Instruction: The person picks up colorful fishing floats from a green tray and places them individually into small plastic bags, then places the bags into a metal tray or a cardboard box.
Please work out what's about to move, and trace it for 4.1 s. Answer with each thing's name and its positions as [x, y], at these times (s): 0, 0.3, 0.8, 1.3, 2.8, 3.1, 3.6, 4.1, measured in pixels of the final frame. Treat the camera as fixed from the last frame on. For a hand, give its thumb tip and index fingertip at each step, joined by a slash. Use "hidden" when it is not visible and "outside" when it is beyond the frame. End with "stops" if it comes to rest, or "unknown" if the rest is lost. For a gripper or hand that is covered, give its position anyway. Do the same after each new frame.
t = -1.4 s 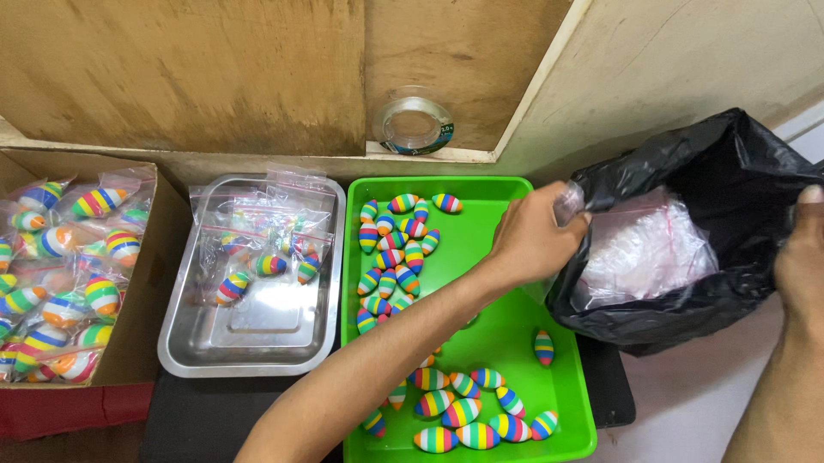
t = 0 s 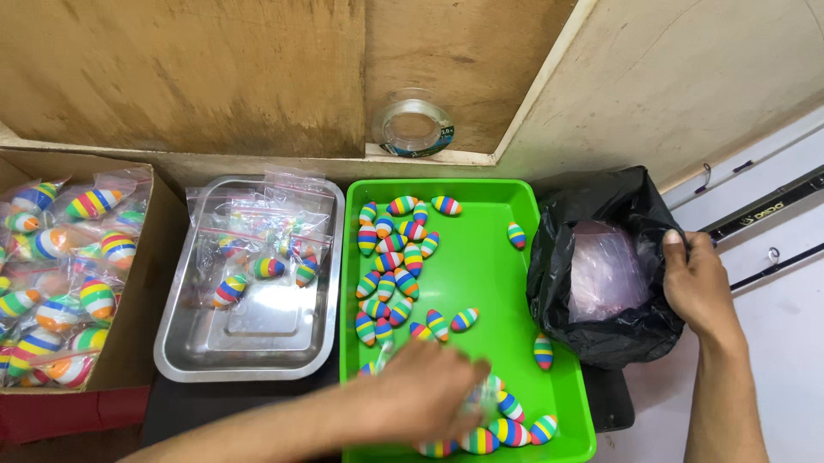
black plastic bag of small zip bags: [608, 270] [597, 268] [579, 268] [572, 272] [602, 231] [572, 232] [555, 229] [556, 216]
small clear zip bag: [482, 396] [347, 428] [329, 431] [328, 431] [433, 354] [477, 302] [496, 301] [507, 282]
left hand: [475, 412]/[468, 384] [426, 462]/[428, 451] [408, 460]/[400, 457] [403, 456]/outside [470, 379]/[448, 327] [500, 271]/[490, 276] [517, 274]/[507, 280] [524, 259]/[514, 270]
right hand: [672, 234]/[672, 246] [668, 229]/[665, 245] [656, 226]/[650, 248] [594, 241]/[631, 235] [655, 190]/[659, 176] [615, 181]/[616, 163] [579, 175]/[596, 166] [627, 176]/[630, 150]

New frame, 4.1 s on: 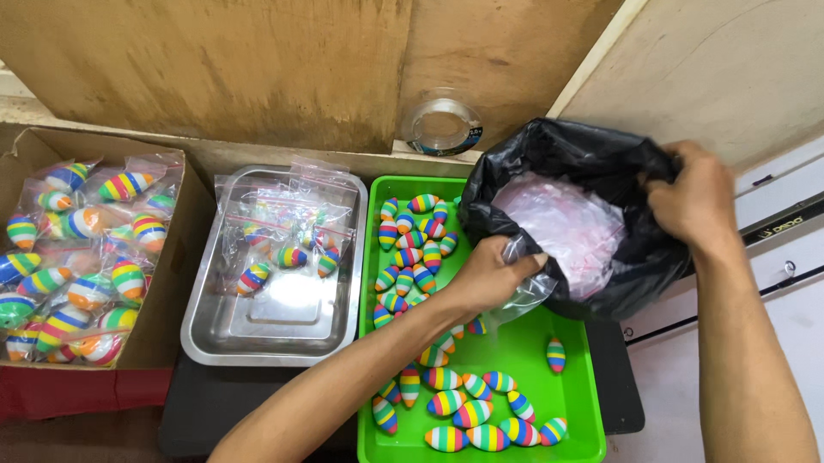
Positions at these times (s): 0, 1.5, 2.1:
black plastic bag of small zip bags: [574, 220] [555, 245] [555, 245]
small clear zip bag: [525, 283] [389, 281] [384, 279]
left hand: [544, 261]/[533, 271] [398, 269]/[389, 275] [403, 316]/[380, 246]
right hand: [645, 184]/[650, 158] [419, 261]/[425, 241] [403, 292]/[409, 296]

